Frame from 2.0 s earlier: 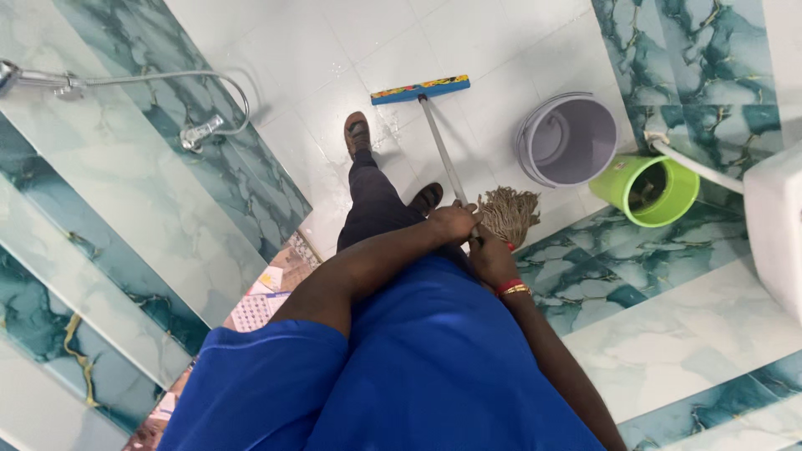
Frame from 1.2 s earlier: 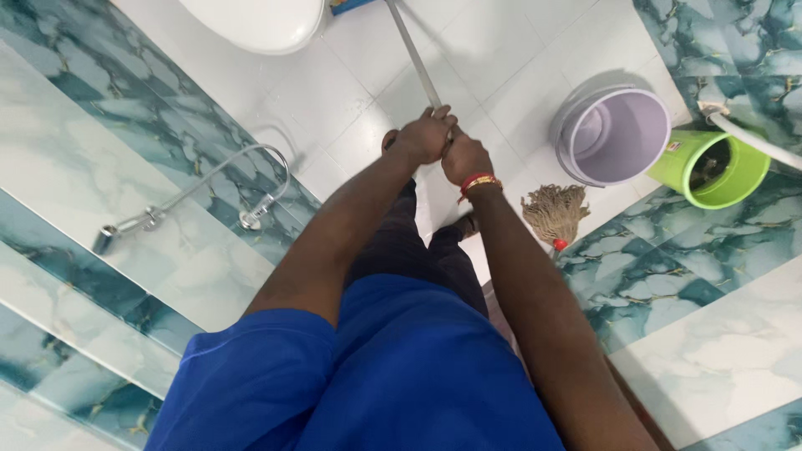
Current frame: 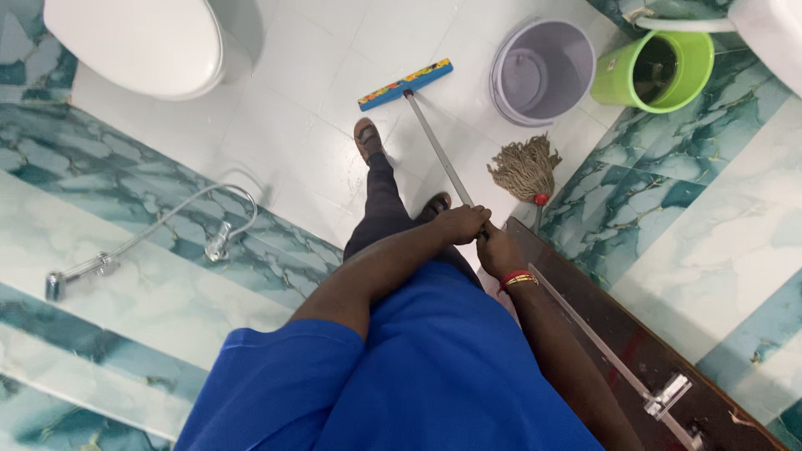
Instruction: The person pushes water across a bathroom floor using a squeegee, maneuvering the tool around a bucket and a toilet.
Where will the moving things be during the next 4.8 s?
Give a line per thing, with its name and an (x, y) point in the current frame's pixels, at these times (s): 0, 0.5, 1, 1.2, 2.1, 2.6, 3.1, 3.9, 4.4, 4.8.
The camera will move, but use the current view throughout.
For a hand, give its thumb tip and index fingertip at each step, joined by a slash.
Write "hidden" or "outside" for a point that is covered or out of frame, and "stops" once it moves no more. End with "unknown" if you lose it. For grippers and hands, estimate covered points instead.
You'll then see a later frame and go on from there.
blue floor squeegee with gray handle: (434, 140) outside (405, 69) (418, 86) outside outside outside outside outside outside
left hand: (476, 231)/(482, 219) (391, 70)/(394, 66) (463, 160)/(464, 151) (481, 184)/(480, 170) outside (481, 69)/(489, 55) (512, 70)/(515, 56) outside outside (474, 40)/(468, 26)
right hand: (478, 235)/(480, 223) (395, 79)/(397, 71) (461, 164)/(466, 153) (483, 184)/(486, 169) outside (483, 51)/(485, 40) (520, 50)/(520, 41) outside outside (470, 25)/(467, 14)

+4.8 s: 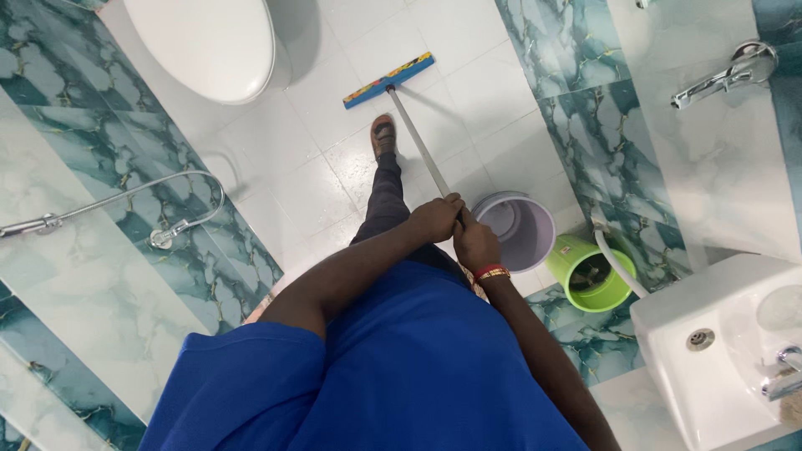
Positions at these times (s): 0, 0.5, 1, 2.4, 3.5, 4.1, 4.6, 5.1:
blue floor squeegee with gray handle: (416, 137) (377, 77) outside (461, 164) (441, 32) (427, 95) (367, 94) (357, 72)
left hand: (456, 224)/(458, 209) (419, 172)/(424, 153) (339, 45)/(348, 20) (461, 268)/(469, 263) (460, 129)/(460, 127) (443, 178)/(438, 159) (383, 166)/(363, 147) (370, 152)/(358, 144)
right hand: (455, 221)/(459, 207) (415, 164)/(422, 154) (330, 30)/(343, 25) (465, 273)/(475, 261) (468, 146)/(461, 142) (430, 159)/(428, 177) (380, 145)/(377, 156) (351, 137)/(365, 152)

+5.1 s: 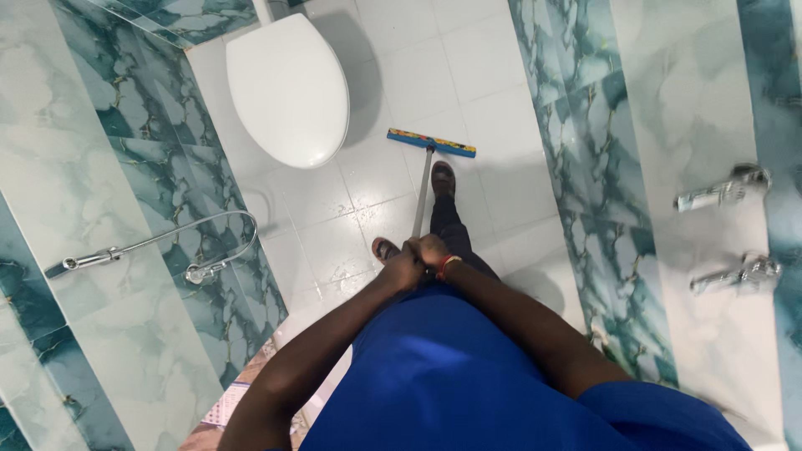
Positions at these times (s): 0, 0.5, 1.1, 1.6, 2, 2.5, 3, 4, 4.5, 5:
blue floor squeegee with gray handle: (424, 188) (426, 118) (395, 114) (350, 173) (362, 155) (401, 56) (408, 34) (387, 75) (377, 35) (312, 127)
left hand: (422, 261)/(411, 249) (430, 204)/(419, 194) (399, 194)/(387, 197) (338, 248)/(331, 239) (343, 240)/(339, 229) (388, 144)/(383, 143) (401, 128)/(399, 129) (369, 153)/(366, 157) (403, 58)/(410, 68) (321, 114)/(339, 99)
right hand: (405, 239)/(412, 251) (412, 183)/(420, 197) (390, 180)/(387, 188) (334, 224)/(334, 238) (332, 221)/(337, 231) (377, 130)/(383, 146) (390, 107)/(388, 119) (362, 135)/(366, 143) (399, 83)/(396, 64) (363, 132)/(354, 115)

